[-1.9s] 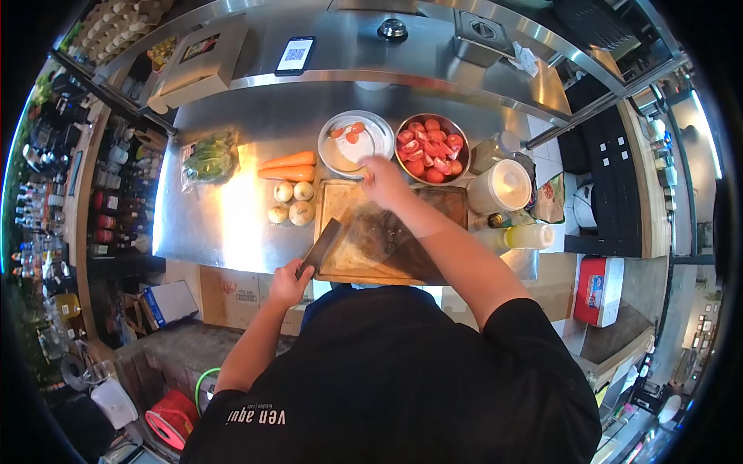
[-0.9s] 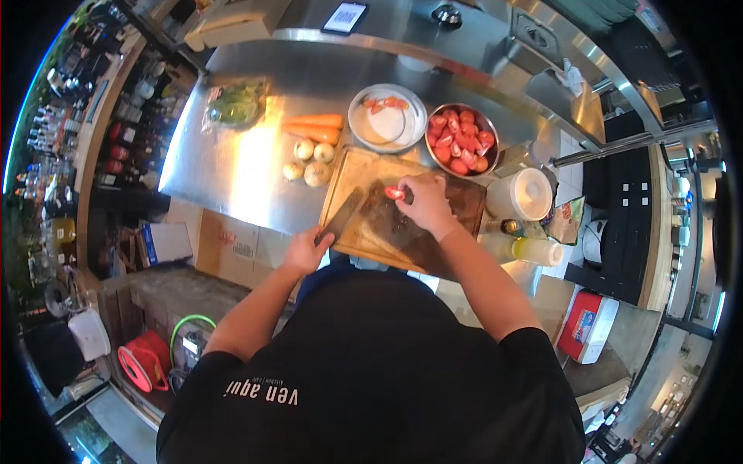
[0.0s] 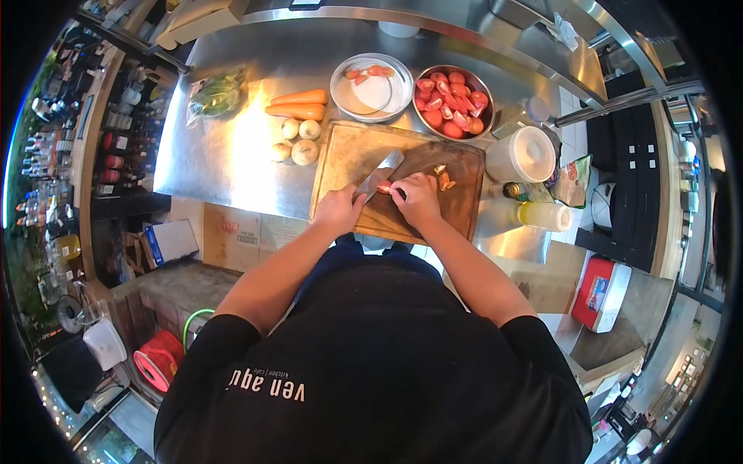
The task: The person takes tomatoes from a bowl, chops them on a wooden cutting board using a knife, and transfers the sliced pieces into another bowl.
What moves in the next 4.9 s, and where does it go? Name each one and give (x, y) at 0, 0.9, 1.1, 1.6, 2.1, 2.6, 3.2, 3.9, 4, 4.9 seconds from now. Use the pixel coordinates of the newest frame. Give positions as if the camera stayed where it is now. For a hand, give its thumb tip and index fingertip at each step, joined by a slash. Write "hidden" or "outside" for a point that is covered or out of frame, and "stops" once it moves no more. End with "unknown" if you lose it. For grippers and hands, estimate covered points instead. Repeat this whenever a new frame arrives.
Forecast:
kitchen knife: (376, 177) (342, 216) (335, 206) (323, 195) (330, 194) (335, 190) (333, 193) (348, 187) (354, 189) (387, 174)
tomato wedge: (385, 188) (380, 186) (380, 186) (373, 158) hidden hidden hidden hidden hidden hidden
tomato wedge: hidden hidden hidden hidden hidden (444, 127) (438, 130) (400, 183) stops
left hand: (363, 194)/(353, 193) (327, 234)/(320, 233) (320, 226)/(312, 228) (314, 215)/(306, 220) (318, 214)/(310, 220) (323, 209)/(316, 212) (321, 212)/(313, 215) (335, 206)/(324, 211) (340, 206)/(328, 210) (372, 189)/(359, 192)
right hand: (392, 187)/(395, 187) (410, 185)/(408, 178) (428, 175)/(426, 158) (370, 163)/(371, 157) (451, 106)/(458, 96) (444, 131)/(443, 119) (432, 134)/(433, 128) (407, 188)/(402, 182) (407, 184)/(405, 178) (403, 182)/(406, 181)

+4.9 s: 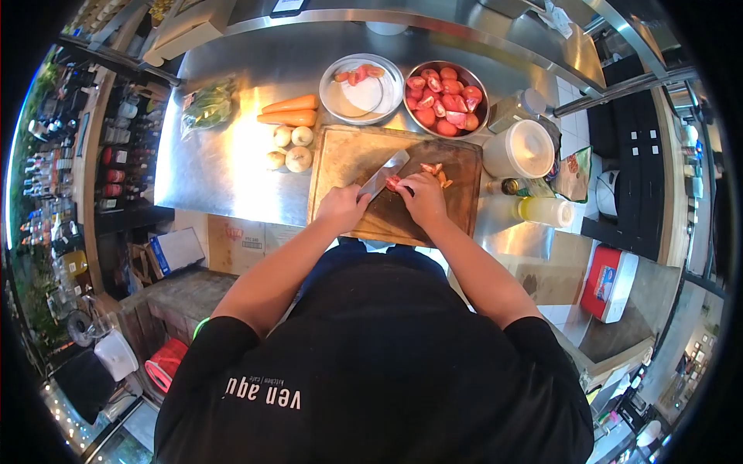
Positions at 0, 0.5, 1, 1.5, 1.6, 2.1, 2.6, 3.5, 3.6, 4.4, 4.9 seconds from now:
kitchen knife: (382, 176) (377, 202) (361, 221) (376, 200) (384, 201) (375, 215) (330, 193) (339, 199) (339, 198) (337, 199) (357, 198)
tomato wedge: (394, 183) (395, 189) (391, 191) (403, 193) (411, 192) (399, 191) (382, 175) (354, 85) stops
tomato wedge: hidden hidden hidden hidden hidden hidden hidden hidden hidden (412, 125) (383, 188)
left hand: (367, 193)/(355, 196) (365, 215)/(352, 216) (343, 237)/(335, 237) (358, 223)/(347, 224) (369, 217)/(357, 219) (355, 231)/(344, 233) (319, 215)/(308, 222) (327, 218)/(316, 225) (327, 220)/(315, 227) (326, 220)/(312, 228) (345, 218)/(333, 224)
right hand: (398, 184)/(401, 183) (405, 190)/(407, 189) (399, 202)/(396, 196) (408, 190)/(413, 184) (406, 191)/(412, 185) (417, 189)/(421, 183) (383, 182)/(381, 171) (428, 102)/(425, 90) (424, 106)/(423, 96) (411, 130)/(412, 120) (391, 187)/(391, 179)

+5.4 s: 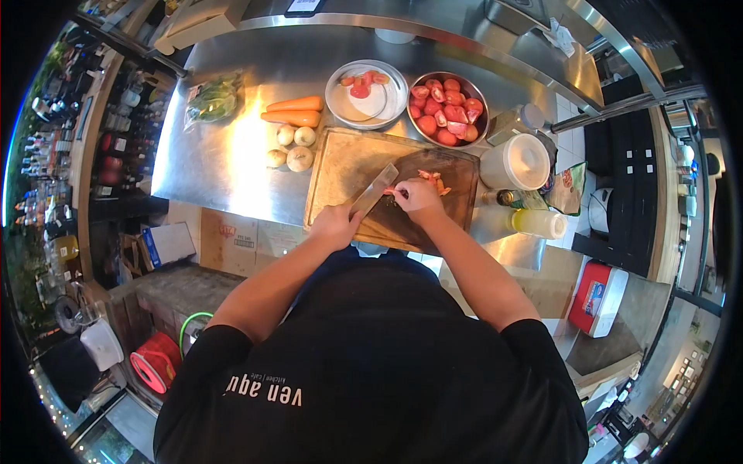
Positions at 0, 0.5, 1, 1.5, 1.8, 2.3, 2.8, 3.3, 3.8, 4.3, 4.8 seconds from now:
kitchen knife: (371, 193) (364, 215) (332, 211) (327, 205) (330, 205) (329, 212) (332, 207) (336, 204) (327, 212) (328, 209) (333, 213)
tomato wedge: (390, 191) (385, 187) (354, 140) (354, 140) (354, 140) hidden hidden hidden hidden hidden hidden
left hand: (361, 210)/(349, 213) (348, 230)/(337, 231) (322, 232)/(310, 237) (318, 223)/(305, 228) (320, 224)/(304, 230) (320, 230)/(308, 235) (323, 226)/(309, 233) (324, 227)/(317, 228) (318, 236)/(311, 240) (321, 232)/(314, 235) (325, 236)/(327, 240)
right hand: (395, 191)/(399, 191) (399, 187)/(399, 182) (414, 193)/(407, 173) (383, 121)/(379, 109) (404, 130)/(397, 117) (354, 147)/(348, 142) (451, 129)/(456, 115) (376, 194)/(373, 189) (378, 196)/(374, 184) (383, 192)/(385, 178) (376, 186)/(379, 180)

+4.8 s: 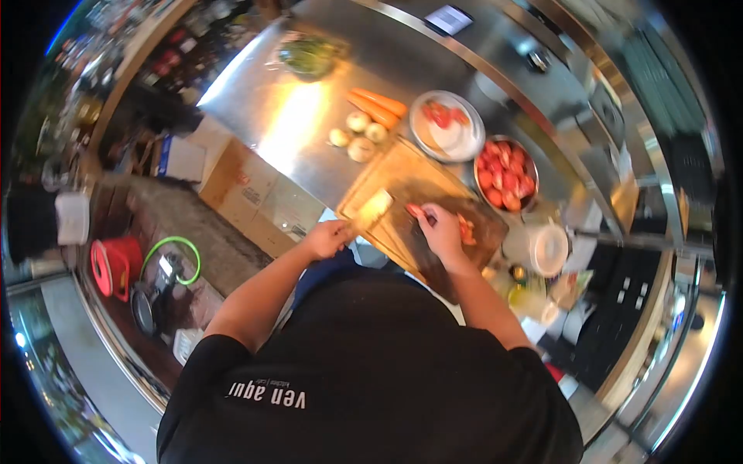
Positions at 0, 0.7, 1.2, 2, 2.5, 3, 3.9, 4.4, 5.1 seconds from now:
kitchen knife: (368, 213) (407, 205) (395, 228) (367, 216) (365, 215) (368, 210) (373, 217) (368, 213) (360, 212)
tomato wedge: (414, 211) (421, 212) (420, 207) (409, 196) (444, 199) (435, 169) hidden hidden hidden
left hand: (352, 229)/(349, 234) (391, 216)/(381, 216) (377, 234)/(365, 233) (347, 228)/(339, 228) (348, 226)/(340, 223) (352, 222)/(338, 222) (355, 227)/(343, 226) (348, 227)/(342, 227) (344, 223)/(341, 221)
right hand: (419, 209)/(423, 206) (424, 214)/(426, 212) (428, 215)/(430, 212) (414, 210)/(411, 189) (461, 152)/(464, 142) (434, 177)/(433, 169) (495, 184)/(496, 177) (430, 204)/(426, 199) (413, 204)/(418, 197)

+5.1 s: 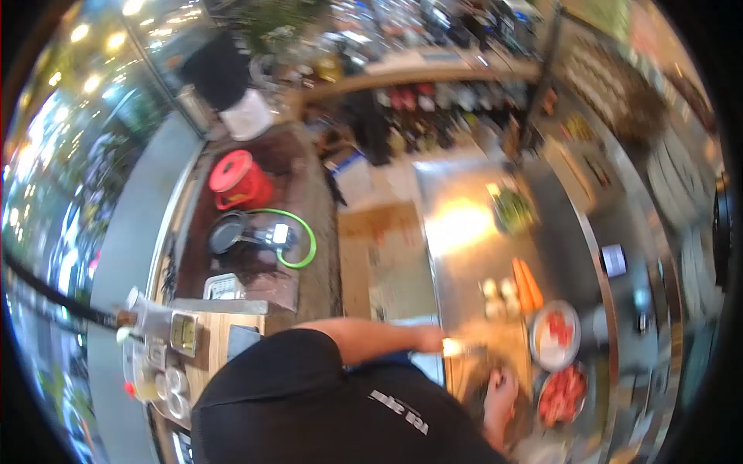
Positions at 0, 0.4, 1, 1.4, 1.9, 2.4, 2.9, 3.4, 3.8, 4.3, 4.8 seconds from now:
kitchen knife: (460, 348) (482, 354) (494, 365) (502, 375) (466, 370) (466, 345) (469, 339) (471, 348) (477, 357) (488, 367) (488, 370)
tomato wedge: (496, 377) (498, 375) (497, 377) (497, 382) (500, 379) (496, 375) (541, 348) hidden hidden hidden hidden
left hand: (444, 346)/(441, 343) (465, 356)/(456, 350) (476, 365)/(470, 359) (486, 373)/(481, 366) (451, 363)/(446, 354) (451, 345)/(445, 339) (452, 341)/(445, 335) (456, 348)/(448, 342) (462, 355)/(455, 348) (472, 364)/(467, 357) (474, 367)/(468, 361)
right hand: (496, 371)/(502, 369) (500, 378)/(506, 374) (500, 381)/(503, 379) (497, 386)/(498, 387) (504, 387)/(509, 384) (502, 397)/(513, 389) (535, 358)/(545, 347) (547, 410)/(557, 407) (507, 387)/(515, 388) (499, 385)/(504, 385) (500, 388)/(502, 388)

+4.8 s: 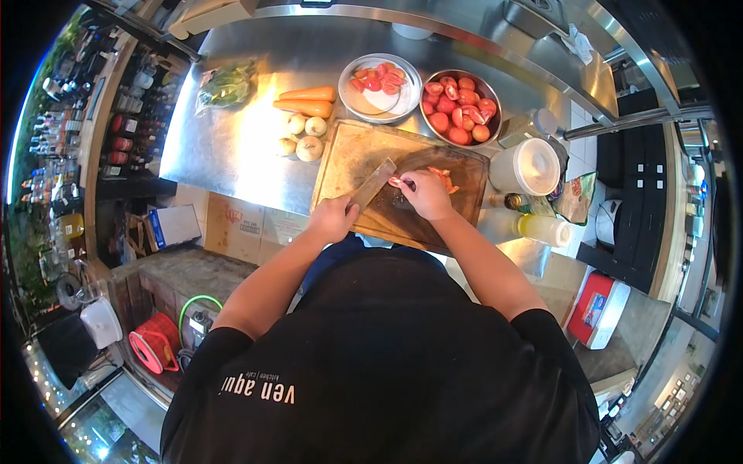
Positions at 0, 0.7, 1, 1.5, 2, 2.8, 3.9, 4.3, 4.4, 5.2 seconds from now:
kitchen knife: (370, 187) (374, 206) (344, 205) (331, 193) (341, 193) (340, 183) (365, 206) (339, 209) (332, 206) (334, 200)
left hand: (356, 203)/(347, 205) (354, 220)/(346, 219) (331, 226)/(323, 227) (321, 212)/(316, 213) (329, 210)/(317, 216) (330, 202)/(321, 207) (347, 222)/(337, 223) (326, 228)/(318, 229) (323, 224)/(315, 226) (324, 218)/(314, 224)
right hand: (401, 180)/(403, 177) (407, 178)/(407, 178) (410, 188)/(407, 177) (405, 103)/(405, 87) (466, 115)/(473, 105) (380, 184)/(381, 175) (393, 181)/(393, 180) (408, 186)/(403, 182) (389, 187)/(384, 182) (452, 119)/(451, 103)

